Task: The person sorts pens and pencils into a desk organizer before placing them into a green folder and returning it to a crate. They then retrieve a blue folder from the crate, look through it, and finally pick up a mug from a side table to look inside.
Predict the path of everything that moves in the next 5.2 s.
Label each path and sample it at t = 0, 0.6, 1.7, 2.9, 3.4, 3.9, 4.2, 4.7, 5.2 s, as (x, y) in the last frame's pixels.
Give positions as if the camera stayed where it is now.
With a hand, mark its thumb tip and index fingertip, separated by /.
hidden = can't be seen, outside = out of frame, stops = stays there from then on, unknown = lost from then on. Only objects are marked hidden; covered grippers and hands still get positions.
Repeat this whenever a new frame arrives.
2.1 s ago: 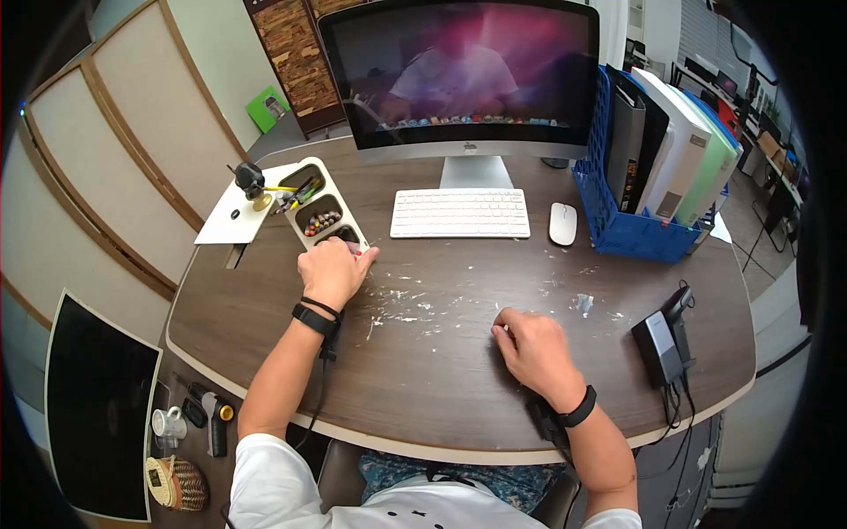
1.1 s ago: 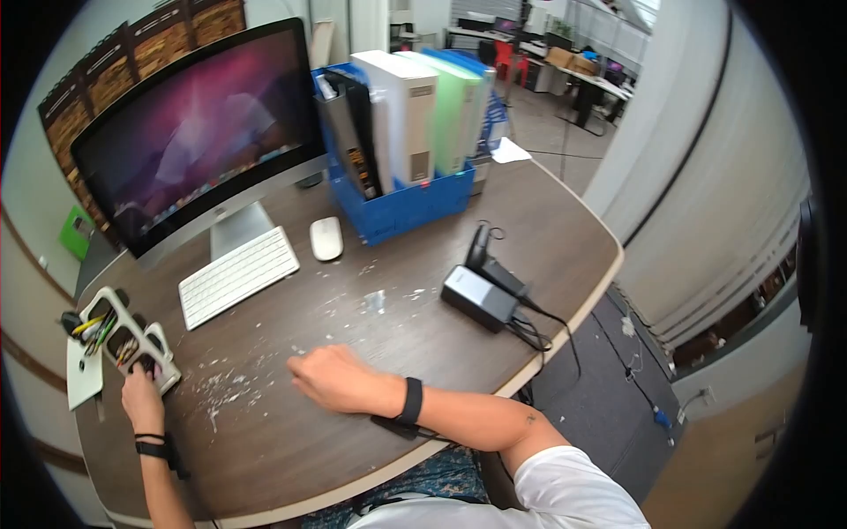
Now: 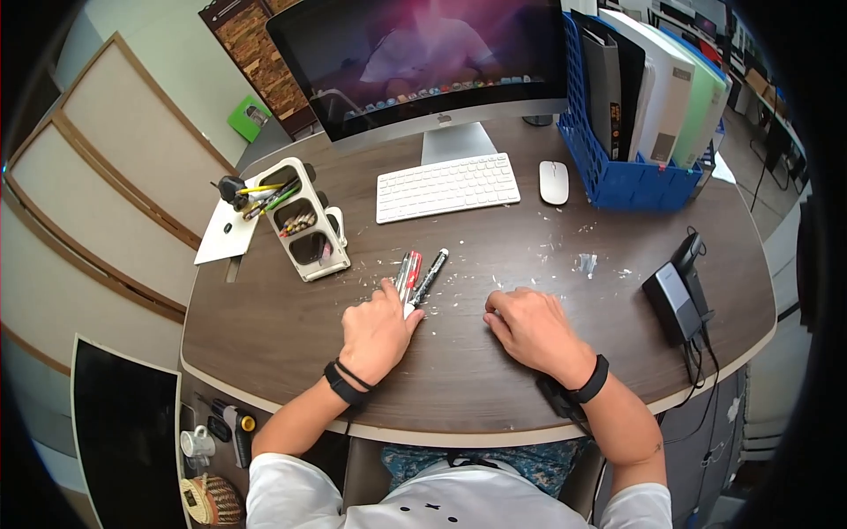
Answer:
bunch of red and black pens with a marker: (416, 278) (422, 293) (438, 296) (456, 294) stops
pair of pink and clear pens: (324, 250) hidden (411, 276) (416, 297) stops
bunch of plain wooden pencils: (296, 222) (296, 222) (296, 222) hidden hidden hidden (313, 209) (293, 223) (445, 230)
left hand: (418, 312)/(387, 284) (323, 249)/(324, 241) (426, 319)/(419, 287) (326, 213)/(315, 201) (327, 205)/(314, 205) (327, 201)/(311, 205) (314, 197)/(302, 204) (273, 220)/(268, 228) (396, 190)/(405, 216)
right hand: (492, 315)/(499, 312) (493, 319)/(506, 316) (482, 340)/(472, 288) (483, 342)/(473, 294) (484, 343)/(472, 293) (484, 344)/(474, 295) (485, 344)/(474, 294) (485, 344)/(473, 294) (464, 358)/(462, 320)

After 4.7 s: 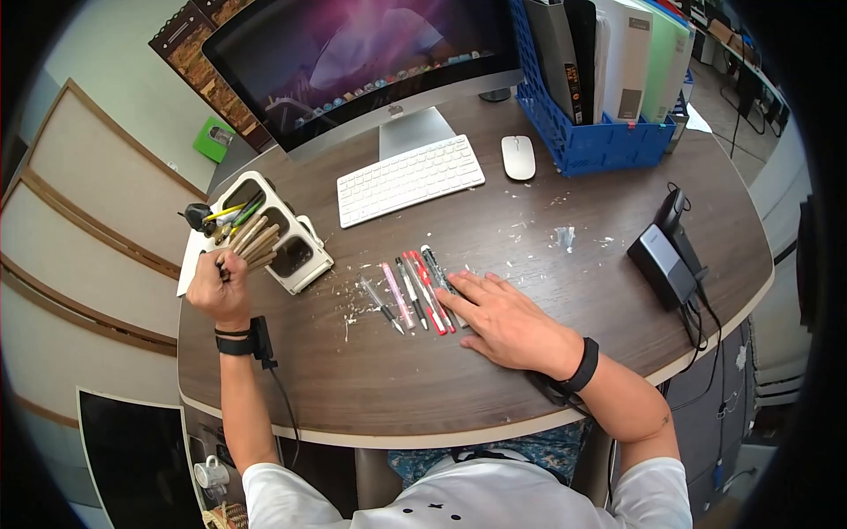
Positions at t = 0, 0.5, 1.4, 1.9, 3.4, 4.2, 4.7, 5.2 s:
bunch of plain wooden pencils: (251, 245) (391, 231) (496, 259) (511, 245) (518, 240) (522, 236) (521, 236) (527, 253)
bunch of yellow, green and dark pens and pencils: (234, 216) (234, 216) (234, 216) (234, 216) (254, 199) (246, 196) (243, 202) (221, 210)
left hand: (230, 246)/(227, 255) (338, 197)/(353, 221) (476, 292)/(463, 282) (519, 305)/(506, 278) (248, 217)/(240, 215) (241, 211)/(236, 211) (227, 216)/(225, 209) (207, 243)/(215, 237)
right hand: (466, 338)/(444, 288) (441, 358)/(435, 318) (498, 281)/(511, 260) (514, 267)/(535, 240) (513, 278)/(519, 225) (511, 281)/(517, 226) (512, 280)/(518, 225) (508, 271)/(516, 215)

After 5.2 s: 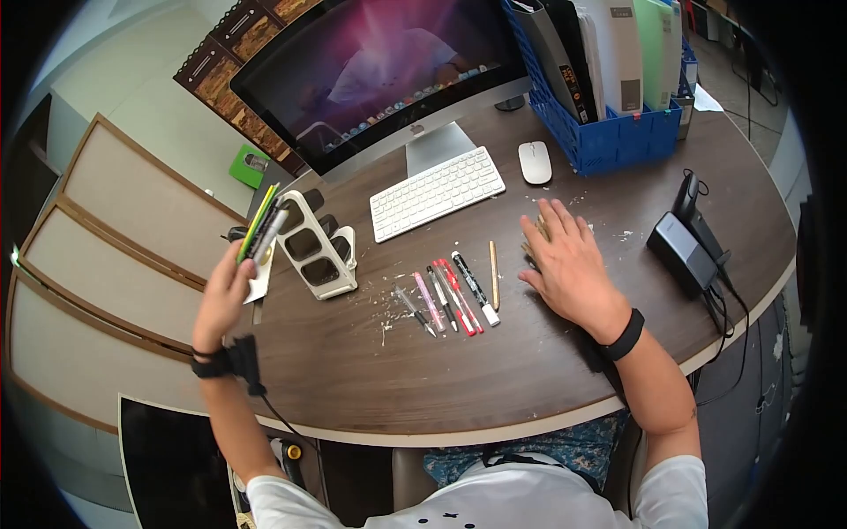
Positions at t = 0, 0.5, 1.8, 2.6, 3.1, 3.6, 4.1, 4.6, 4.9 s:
bunch of yellow, green and dark pens and pencils: (262, 229) (546, 234) (578, 212) (575, 231) (575, 245) (550, 236) (488, 244) stops
thin wooden pencil: (494, 274) (494, 274) (494, 274) (494, 274) (494, 274) (494, 274) (494, 274) (469, 286) (467, 294)
left hand: (251, 258)/(258, 253) (537, 295)/(532, 245) (548, 338)/(540, 299) (553, 362)/(552, 328) (551, 361)/(552, 326) (458, 356)/(458, 304) (438, 337)/(409, 286) stops
right hand: (528, 270)/(530, 217) (503, 256)/(503, 264) (560, 207)/(572, 214) (595, 252)/(598, 220) (585, 243)/(591, 216) (562, 255)/(568, 206) (463, 351)/(454, 300) (471, 328)/(465, 295) (500, 297)/(500, 269)

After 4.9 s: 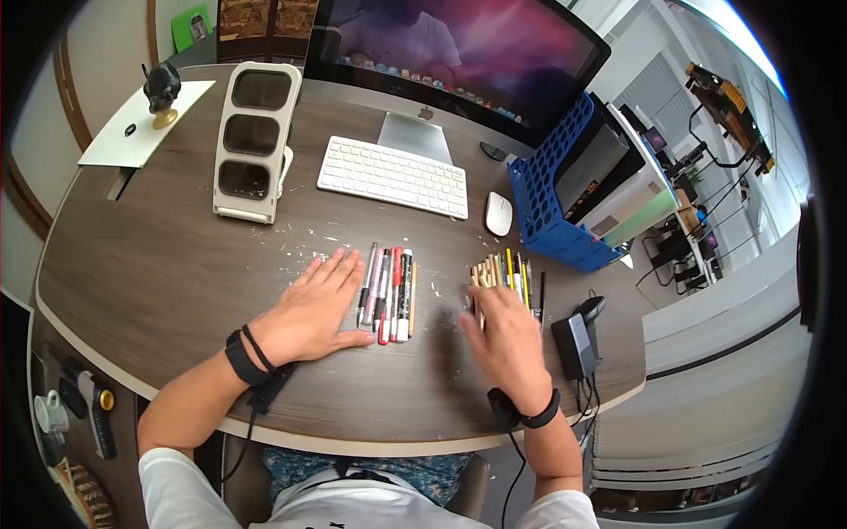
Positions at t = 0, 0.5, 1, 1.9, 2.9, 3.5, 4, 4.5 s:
bunch of plain wooden pencils: (487, 276) (484, 293) (470, 285) (470, 290) (465, 279) (467, 289) stops
thick wooden pencil: hidden (468, 313) (424, 309) stops
right hand: (462, 320)/(474, 295) (491, 307)/(507, 303) (474, 305)/(484, 292) (482, 304)/(496, 302) (450, 301)/(466, 294) (461, 307)/(487, 276) stops

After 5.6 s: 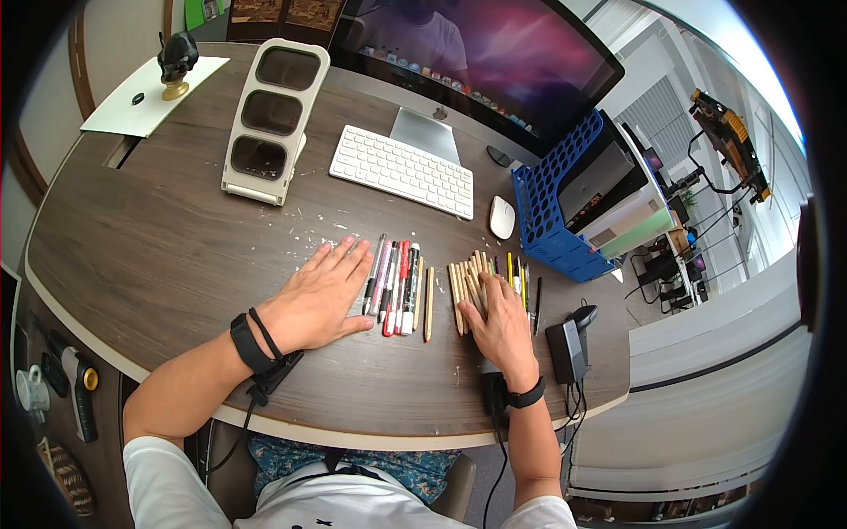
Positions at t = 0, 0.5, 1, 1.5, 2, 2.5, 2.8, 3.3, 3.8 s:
right hand: (463, 304)/(487, 275) (464, 303)/(488, 275) (464, 303)/(488, 275) (466, 303)/(489, 276) (480, 306)/(495, 279) (490, 305)/(502, 284) (491, 304)/(502, 286) (485, 305)/(502, 289) (453, 321)/(487, 275)

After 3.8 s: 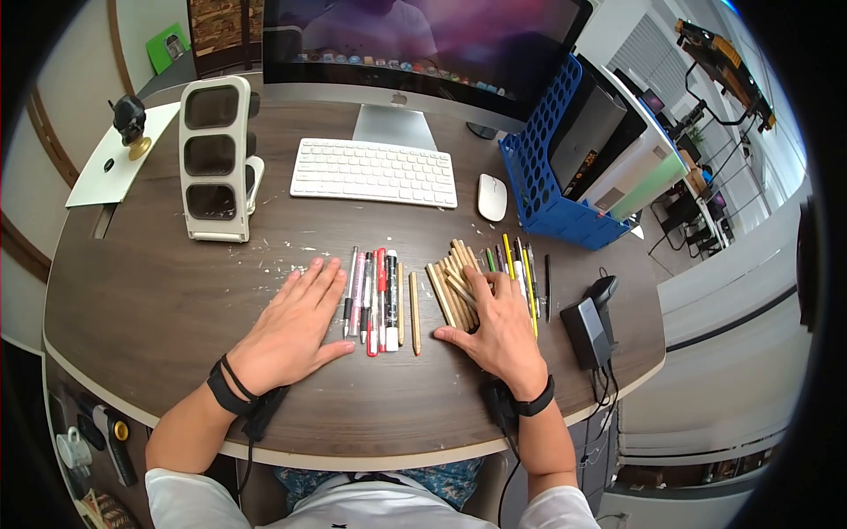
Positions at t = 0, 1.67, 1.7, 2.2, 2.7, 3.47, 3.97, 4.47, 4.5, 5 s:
right hand: (443, 328)/(474, 270) (460, 314)/(471, 275) stops

